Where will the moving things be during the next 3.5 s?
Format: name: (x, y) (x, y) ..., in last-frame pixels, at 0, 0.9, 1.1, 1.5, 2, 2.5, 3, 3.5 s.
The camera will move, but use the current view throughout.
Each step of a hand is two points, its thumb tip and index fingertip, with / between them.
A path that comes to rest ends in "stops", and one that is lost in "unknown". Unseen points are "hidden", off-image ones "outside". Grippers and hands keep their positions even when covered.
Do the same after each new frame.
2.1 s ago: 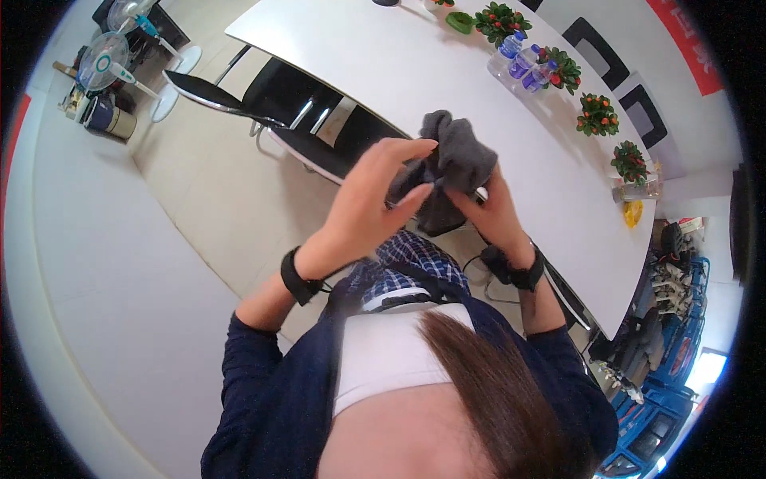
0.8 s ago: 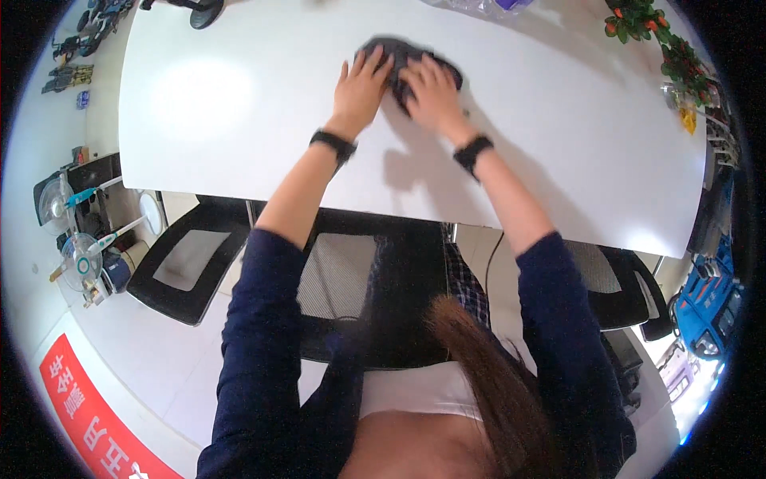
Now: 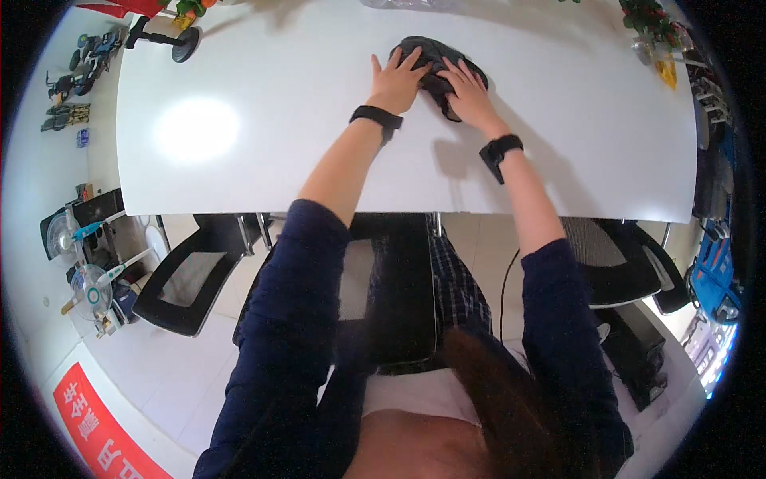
dark gray cloth: (438, 69) (355, 251) (347, 327) (298, 373) (238, 363) (177, 347) (143, 303) (140, 256)
left hand: (418, 90)/(429, 69) (325, 263)/(319, 248) (334, 344)/(316, 329) (297, 380)/(281, 372) (246, 367)/(232, 365) (186, 352)/(169, 346) (149, 309)/(141, 305) (140, 257)/(138, 253)
right hand: (450, 96)/(440, 76) (376, 261)/(355, 236) (372, 327)/(345, 320) (318, 370)/(295, 367) (245, 359)/(228, 360) (182, 342)/(168, 342) (155, 311)/(142, 307) (150, 267)/(142, 259)

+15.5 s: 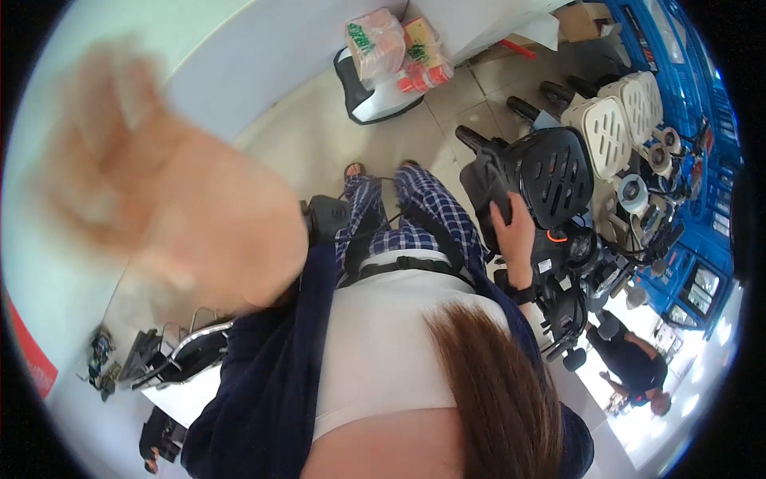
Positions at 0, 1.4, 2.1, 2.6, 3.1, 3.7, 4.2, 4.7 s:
dark gray cloth: (488, 192) (545, 151) (556, 156) (533, 158) (516, 171) (525, 197) (482, 235) (466, 262)
left hand: (140, 331)/(25, 190) (529, 147)/(542, 137) (546, 151)/(557, 146) (518, 165)/(533, 157) (502, 177)/(516, 172) (517, 197)/(527, 195) (517, 140)/(523, 100) unknown
right hand: (494, 206)/(505, 198) (550, 166)/(557, 155) (556, 167)/(562, 156) (542, 172)/(542, 159) (519, 187)/(523, 179) (521, 214)/(530, 206) (489, 253)/(494, 242) (479, 285)/(483, 272)

